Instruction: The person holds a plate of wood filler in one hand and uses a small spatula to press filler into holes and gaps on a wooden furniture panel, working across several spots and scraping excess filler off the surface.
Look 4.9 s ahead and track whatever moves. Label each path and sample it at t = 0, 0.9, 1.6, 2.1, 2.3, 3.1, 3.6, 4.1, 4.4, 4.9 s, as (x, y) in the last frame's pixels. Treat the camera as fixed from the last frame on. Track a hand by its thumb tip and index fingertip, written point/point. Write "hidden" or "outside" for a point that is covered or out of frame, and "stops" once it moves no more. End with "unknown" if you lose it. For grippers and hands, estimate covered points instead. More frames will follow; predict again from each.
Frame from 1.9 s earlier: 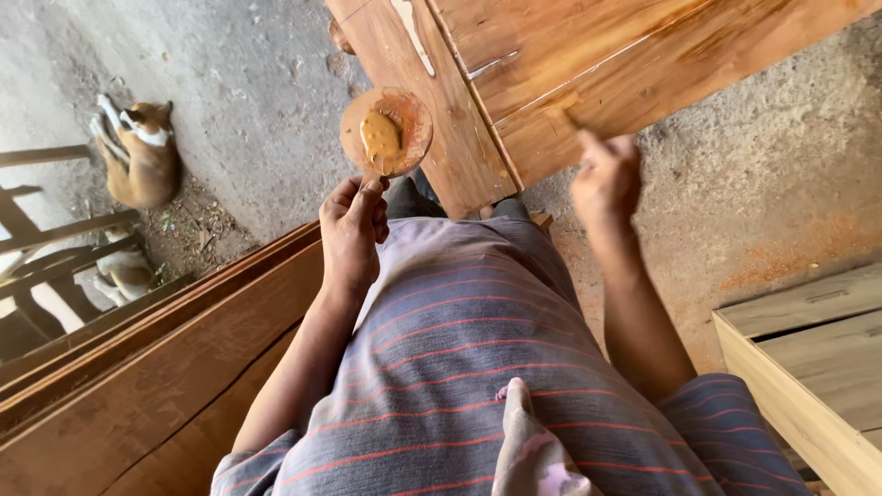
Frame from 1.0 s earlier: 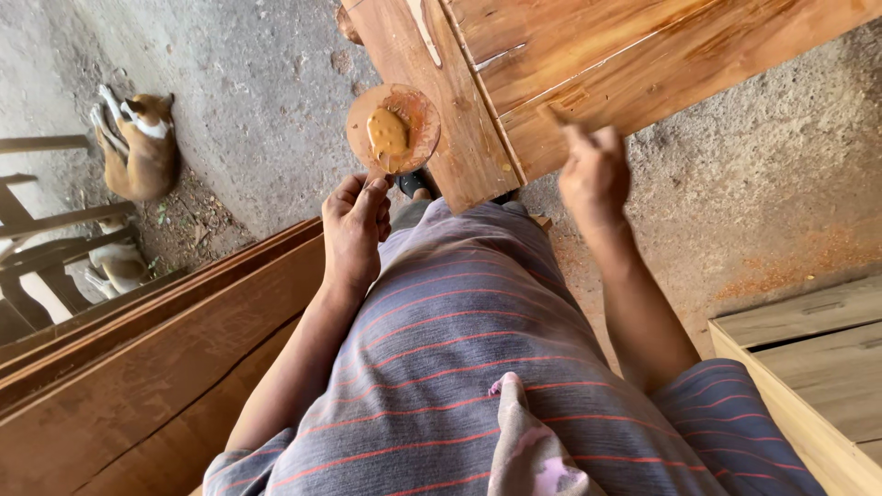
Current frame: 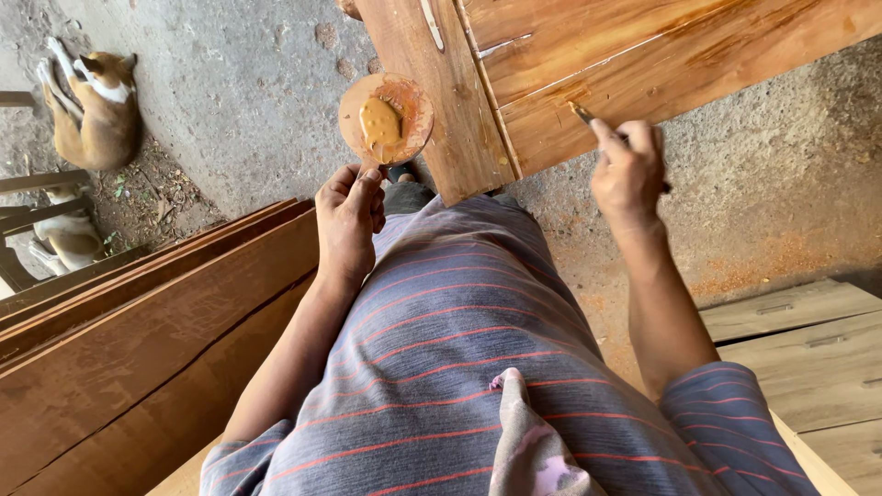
round plate of wood filler: (386, 118) (391, 119) (396, 119) (392, 118) (395, 119) (390, 114) (380, 120) (376, 121) (392, 107) (332, 52)
small metal spatula: (586, 116) (572, 127) (624, 108) (624, 100) (621, 99) (622, 106) (613, 79) (652, 61) (597, 107) (654, 92)
left hand: (374, 170)/(382, 182) (378, 168)/(386, 181) (382, 169)/(389, 181) (378, 168)/(386, 180) (381, 168)/(389, 179) (377, 164)/(383, 177) (370, 169)/(379, 180) (364, 170)/(373, 180) (373, 159)/(382, 170) (301, 88)/(307, 103)
right hand: (602, 134)/(597, 116) (592, 145)/(588, 125) (635, 119)/(630, 99) (638, 127)/(631, 100) (625, 126)/(618, 100) (630, 128)/(626, 110) (639, 86)/(621, 75) (667, 92)/(661, 61) (626, 127)/(622, 99) (660, 117)/(659, 84)

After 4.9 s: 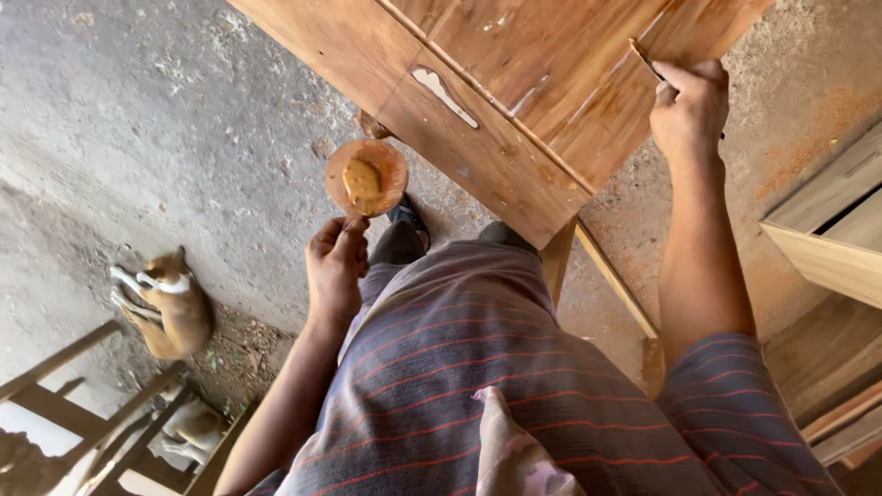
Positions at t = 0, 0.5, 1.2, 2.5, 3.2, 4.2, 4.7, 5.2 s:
round plate of wood filler: (367, 178) (336, 147) (380, 148) (373, 140) (384, 140) (382, 138) (373, 131) (373, 137)
small metal spatula: (646, 61) (626, 65) (565, 151) (580, 156) (576, 145) (563, 165) (574, 169) (566, 162)
left hand: (357, 219)/(365, 226) (327, 198)/(337, 203) (377, 201)/(377, 201) (366, 194)/(369, 195) (378, 195)/(381, 198) (376, 191)/(381, 194) (367, 189)/(371, 192) (366, 192)/(372, 193)
right hand: (663, 77)/(648, 52) (649, 80)/(642, 74) (586, 169)/(580, 155) (600, 162)/(602, 159) (589, 171)/(581, 157) (576, 174)/(583, 170) (582, 174)/(585, 173) (584, 176)/(576, 156)

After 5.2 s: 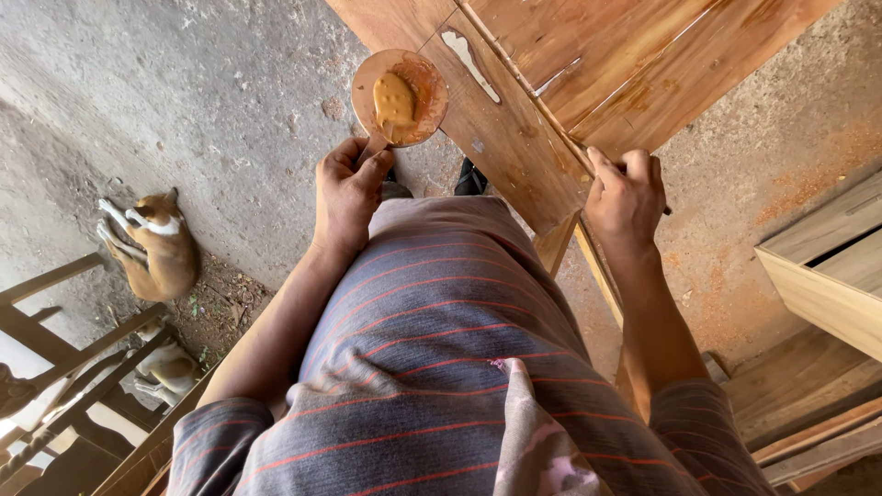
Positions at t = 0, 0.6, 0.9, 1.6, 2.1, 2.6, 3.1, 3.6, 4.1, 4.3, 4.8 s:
round plate of wood filler: (400, 96) (397, 97) (396, 95) (420, 99) (422, 100) (388, 103) (397, 103) (396, 106) (404, 102) (394, 104) (395, 100)
small metal spatula: (586, 154) (583, 155) (594, 170) (587, 163) (584, 152) (584, 147) (586, 151) (590, 161) (590, 129) (582, 151) (613, 113)
left hand: (385, 153)/(390, 155) (385, 153)/(390, 153) (383, 153)/(389, 153) (405, 154)/(409, 155) (405, 155)/(409, 153) (378, 159)/(384, 160) (386, 158)/(390, 160) (385, 162)/(391, 164) (392, 161)/(396, 163) (384, 160)/(390, 162) (385, 160)/(390, 159)
right hand: (602, 172)/(597, 149) (594, 179)/(593, 158) (607, 188)/(603, 169) (599, 177)/(601, 165) (595, 160)/(594, 144) (600, 160)/(598, 139) (604, 162)/(594, 143) (604, 176)/(600, 154) (598, 144)/(597, 125) (601, 156)/(596, 140) (619, 131)/(617, 111)

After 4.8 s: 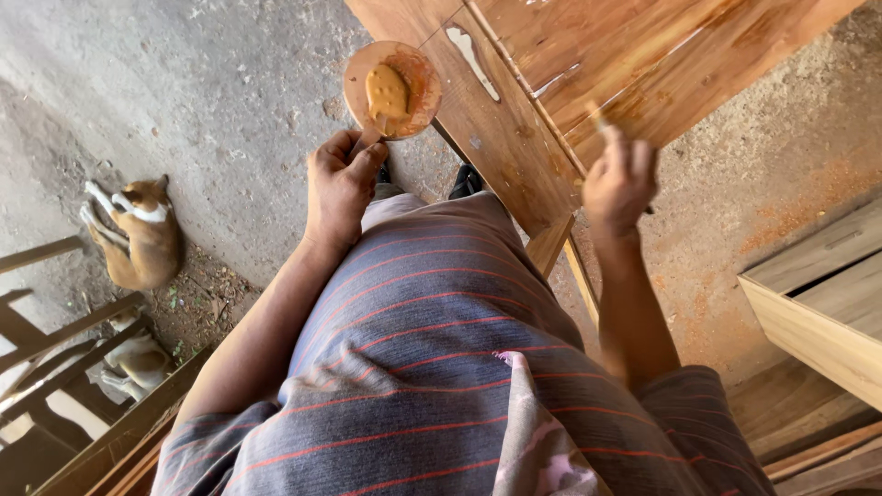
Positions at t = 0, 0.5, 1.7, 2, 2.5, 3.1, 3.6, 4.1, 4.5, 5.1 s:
round plate of wood filler: (391, 90) (398, 88) outside outside outside outside outside outside outside outside
small metal spatula: (602, 123) (574, 88) (605, 54) outside outside outside outside outside outside outside
left hand: (377, 147)/(383, 148) (384, 148)/(388, 144) outside outside outside outside outside outside outside outside
right hand: (607, 141)/(606, 121) (597, 115)/(593, 96) (615, 81)/(617, 64) outside outside (606, 3)/outside outside outside outside outside

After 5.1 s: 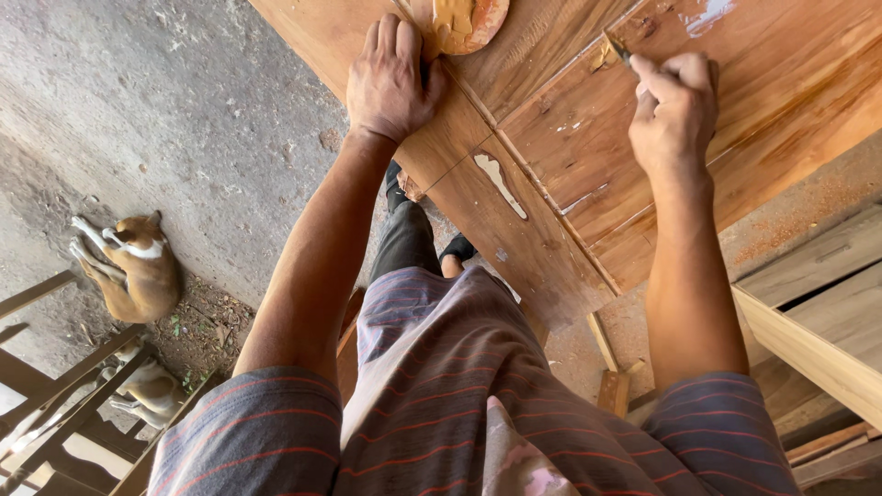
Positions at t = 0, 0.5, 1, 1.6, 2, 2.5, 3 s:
small metal spatula: (620, 51) (640, 55) (620, 63) (657, 36) (656, 59) (650, 41) (671, 34)
right hand: (650, 74)/(637, 51) (652, 94)/(643, 69) (641, 92)/(632, 63) (674, 57)/(667, 30) (673, 73)/(662, 38) (670, 59)/(658, 26) (673, 62)/(668, 42)

